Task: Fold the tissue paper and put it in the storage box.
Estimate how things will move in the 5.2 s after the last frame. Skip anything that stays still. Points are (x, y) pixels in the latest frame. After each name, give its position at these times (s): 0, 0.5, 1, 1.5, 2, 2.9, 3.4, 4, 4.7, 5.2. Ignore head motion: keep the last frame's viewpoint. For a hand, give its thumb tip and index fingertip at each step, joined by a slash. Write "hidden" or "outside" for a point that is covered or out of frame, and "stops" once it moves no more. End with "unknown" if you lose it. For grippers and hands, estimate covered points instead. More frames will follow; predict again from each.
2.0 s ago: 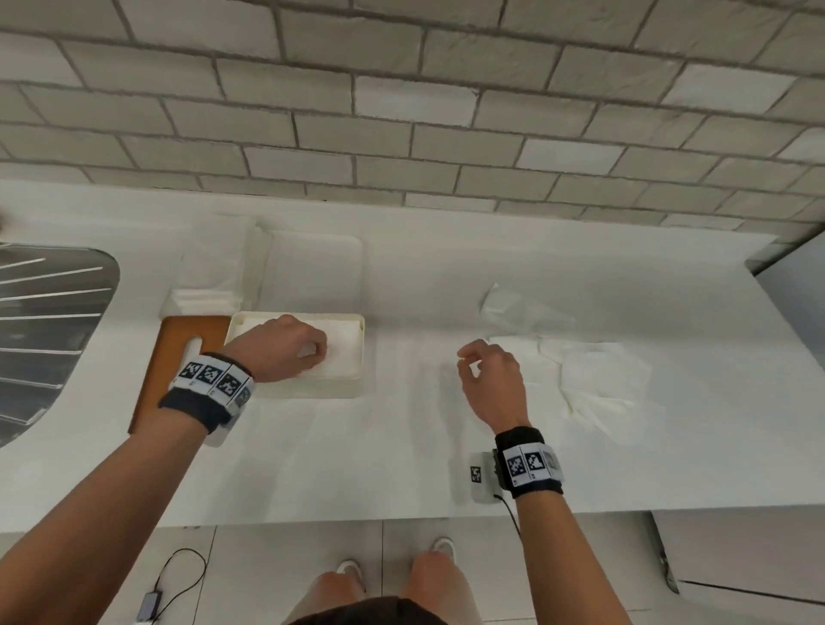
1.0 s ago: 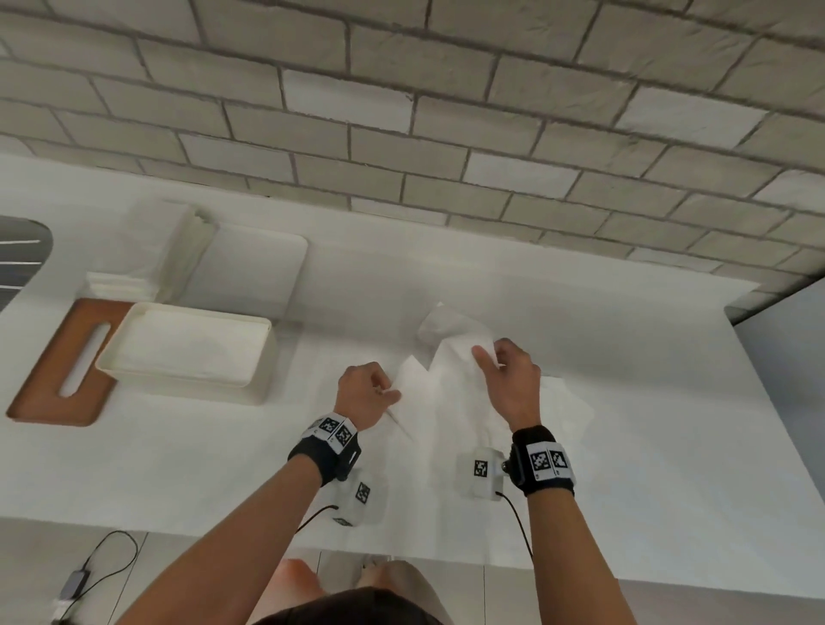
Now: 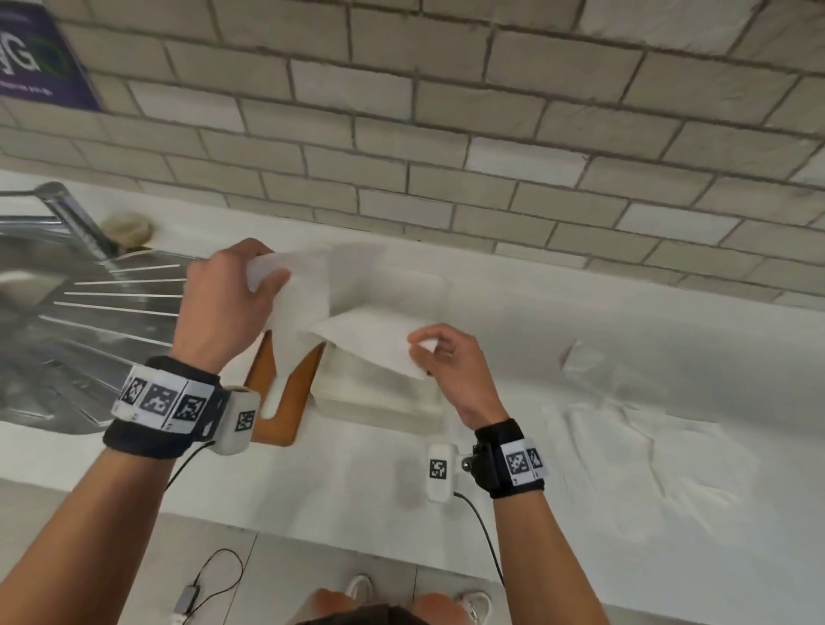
white tissue sheet: (338, 322) (342, 300) (381, 361) (368, 365) (359, 355) (416, 354) (338, 314) (331, 328) (377, 374) (407, 382)
left hand: (283, 269)/(272, 264) (339, 253)/(329, 253) (385, 323)/(382, 321) (336, 323)/(313, 353) (345, 333)/(337, 332) (374, 439)/(378, 361) (272, 300)/(257, 301) (323, 285)/(319, 278) (340, 353)/(342, 331) (409, 366)/(412, 361)
right hand: (416, 348)/(413, 339) (410, 326)/(416, 313) (384, 347)/(377, 333) (429, 368)/(427, 384) (390, 349)/(402, 317) (475, 322)/(482, 315) (405, 290)/(403, 287) (400, 369)/(409, 344) (413, 369)/(425, 343) (480, 382)/(477, 379)

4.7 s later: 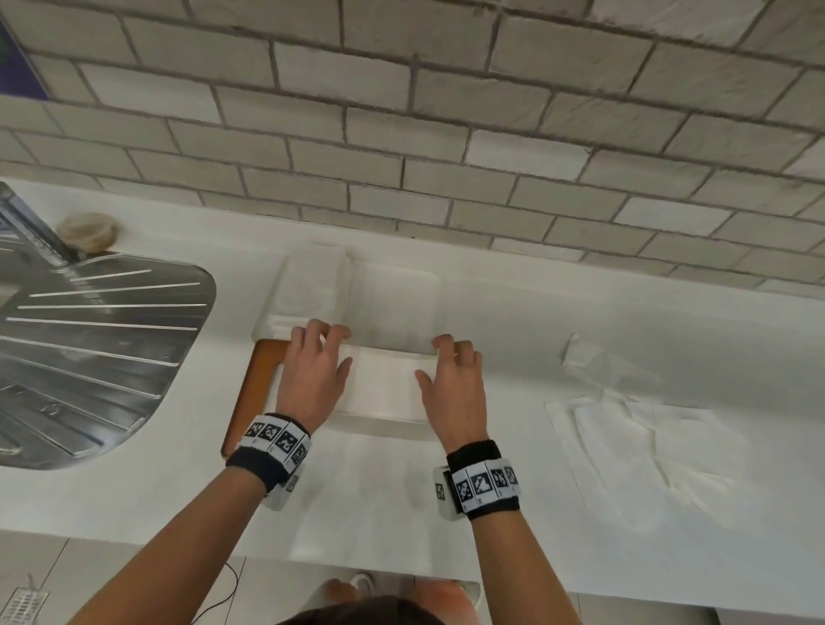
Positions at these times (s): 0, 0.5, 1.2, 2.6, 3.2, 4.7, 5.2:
white tissue sheet: (383, 383) (415, 391) (391, 388) hidden hidden hidden hidden
white tissue sheet: (612, 457) (612, 457) (617, 432) (310, 364) (389, 368) (379, 388) (379, 388)
white tissue sheet: (610, 366) (610, 366) (610, 366) (610, 366) (610, 366) (598, 363) (673, 367)
left hand: (345, 364)/(345, 341) (420, 376)/(424, 371) (578, 422)/(577, 417) (280, 357)/(290, 349) (349, 357)/(348, 344) (631, 438)/(592, 418) (621, 419)/(615, 400)
right hand: (422, 377)/(433, 349) (494, 389)/(491, 385) (615, 470)/(629, 450) (395, 381)/(373, 369) (430, 360)/(451, 339) (599, 368)/(609, 356) (712, 351)/(713, 329)

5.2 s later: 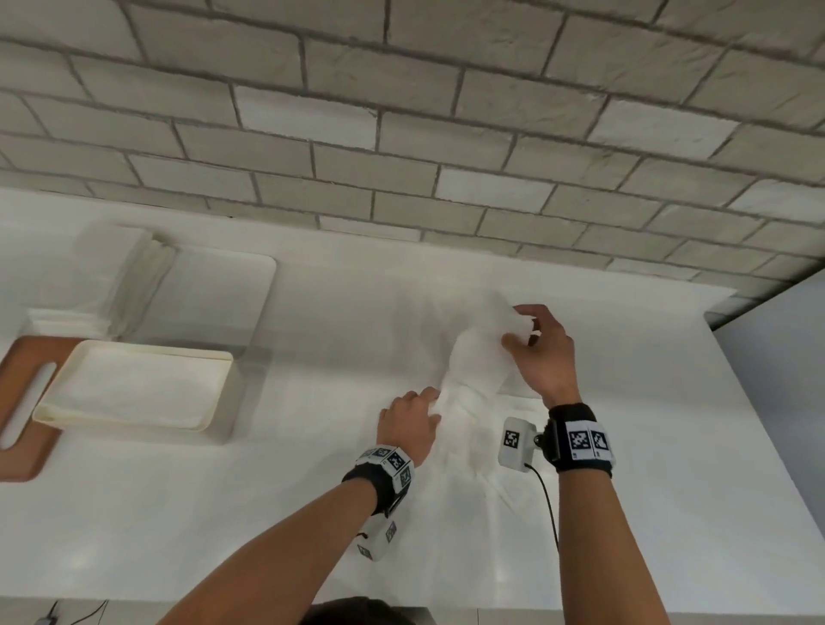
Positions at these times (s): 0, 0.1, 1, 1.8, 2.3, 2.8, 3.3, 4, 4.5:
white tissue sheet: (480, 354) (490, 359) (112, 323) outside (132, 376) (144, 372) (126, 385) (143, 389) (143, 389)
white tissue sheet: hidden hidden (428, 425) (428, 425) (428, 425) (428, 425) (428, 425) (428, 443) (374, 435)
left hand: (435, 411)/(436, 391) (436, 406)/(438, 386) (69, 275)/(53, 282) outside (86, 359)/(81, 328) (106, 405)/(137, 394) (159, 392)/(155, 376) (415, 452)/(400, 446) (331, 422)/(320, 416)
right hand: (509, 336)/(512, 313) (526, 341)/(528, 328) (176, 365)/(157, 350) (110, 362)/(148, 315) (166, 375)/(199, 347) (121, 402)/(148, 397) (196, 413)/(205, 414) (426, 416)/(435, 396) (414, 429)/(432, 416)

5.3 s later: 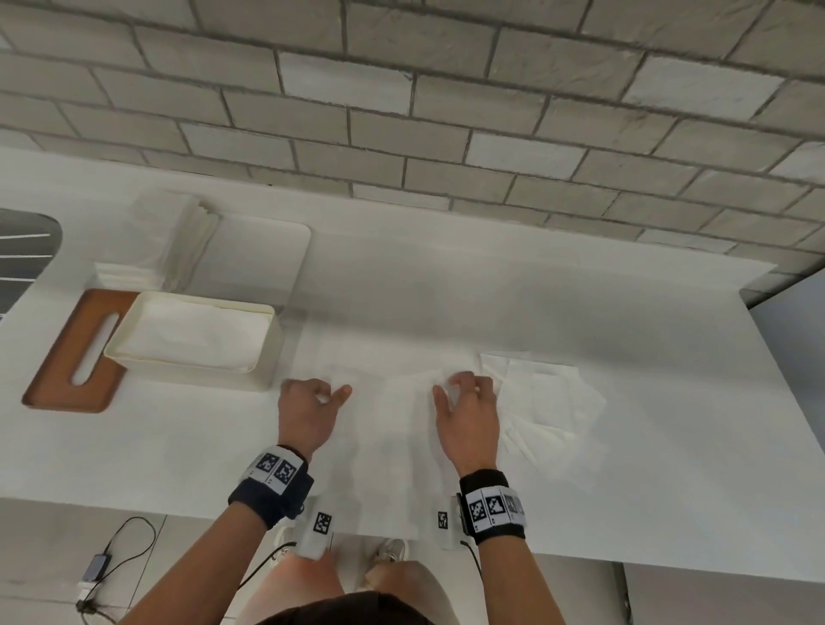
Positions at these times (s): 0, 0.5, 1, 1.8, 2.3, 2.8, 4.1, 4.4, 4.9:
white tissue sheet: (387, 402) (391, 377) (383, 406) (210, 333) (214, 330) (223, 337) (202, 335) stops
white tissue sheet: hidden hidden hidden hidden hidden (483, 379) (558, 384) (538, 385) (495, 359)
left hand: (350, 388)/(334, 400) (342, 359)/(329, 366) (347, 409)/(330, 392) (148, 325)/(144, 319) (176, 344)/(184, 346) (188, 338)/(205, 311) (531, 367)/(518, 357) (495, 385)/(481, 353) (467, 358)/(472, 350)
right hand: (439, 388)/(448, 388) (416, 365)/(425, 359) (411, 398)/(445, 379) (243, 340)/(241, 331) (189, 351)/(205, 352) (242, 335)/(237, 315) (582, 395)/(582, 428) (574, 428)/(576, 412) (514, 421)/(530, 377)

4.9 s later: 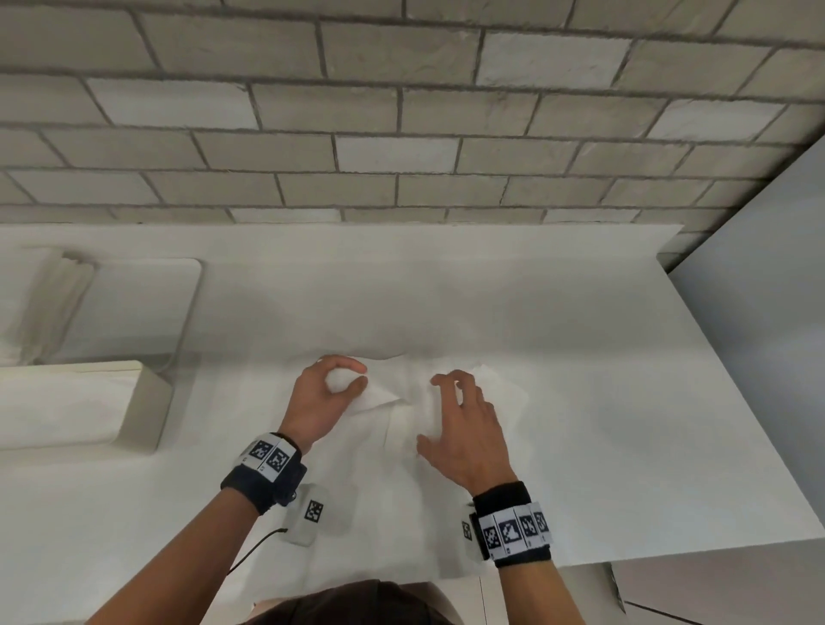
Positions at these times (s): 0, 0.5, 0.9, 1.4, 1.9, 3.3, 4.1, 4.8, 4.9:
white tissue sheet: (371, 384) (341, 390) (352, 376) (344, 397) (266, 402) outside outside (70, 407) (66, 407)
left hand: (363, 381)/(365, 372) (338, 366)/(348, 376) (357, 363)/(351, 386) (352, 374)/(338, 378) (270, 375)/(262, 386) outside outside outside/(12, 402) outside/(11, 395)
right hand: (425, 439)/(437, 388) (449, 363)/(451, 359) (337, 408)/(341, 405) (483, 447)/(490, 398) (462, 414)/(484, 419) outside (12, 365)/(54, 384) (72, 418)/(72, 382) (75, 411)/(70, 376)

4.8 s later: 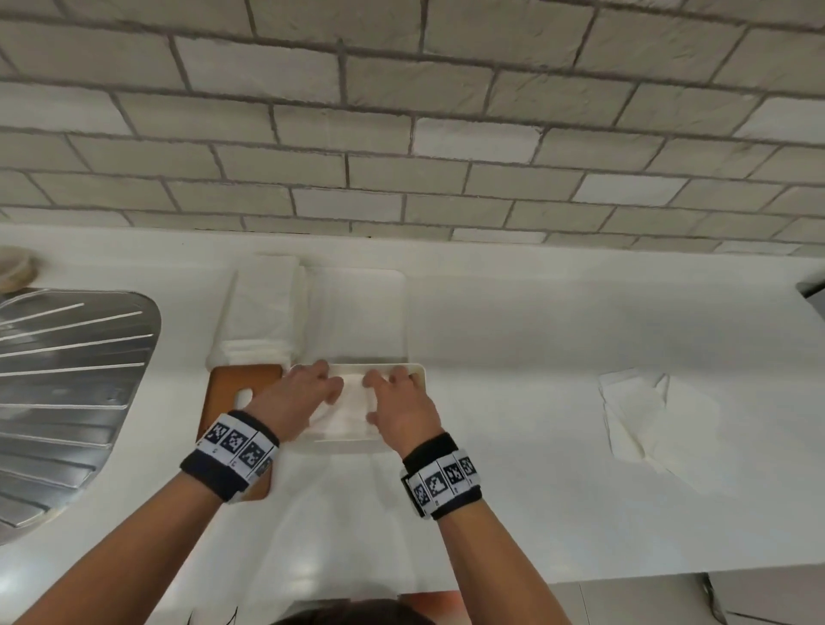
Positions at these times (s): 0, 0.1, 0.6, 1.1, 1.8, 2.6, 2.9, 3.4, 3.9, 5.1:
white tissue sheet: (651, 423) (651, 423) (651, 423) (653, 416) (677, 334) (560, 411) (537, 460) (515, 525) (509, 529) (449, 462)
left hand: (299, 409)/(328, 397) (307, 399)/(333, 390) (570, 414)/(569, 418) (637, 406)/(622, 392) (654, 313)/(638, 308) (569, 373)/(553, 350) (501, 443)/(489, 422) (495, 538)/(482, 511) (491, 551)/(484, 526) (474, 503)/(465, 454)
right hand: (377, 414)/(368, 381) (391, 407)/(377, 375) (657, 417)/(661, 416) (677, 410)/(696, 411) (770, 354)/(788, 353) (567, 385)/(578, 360) (579, 489)/(584, 471) (556, 541)/(577, 518) (552, 560)/(569, 524) (494, 472)/(466, 463)

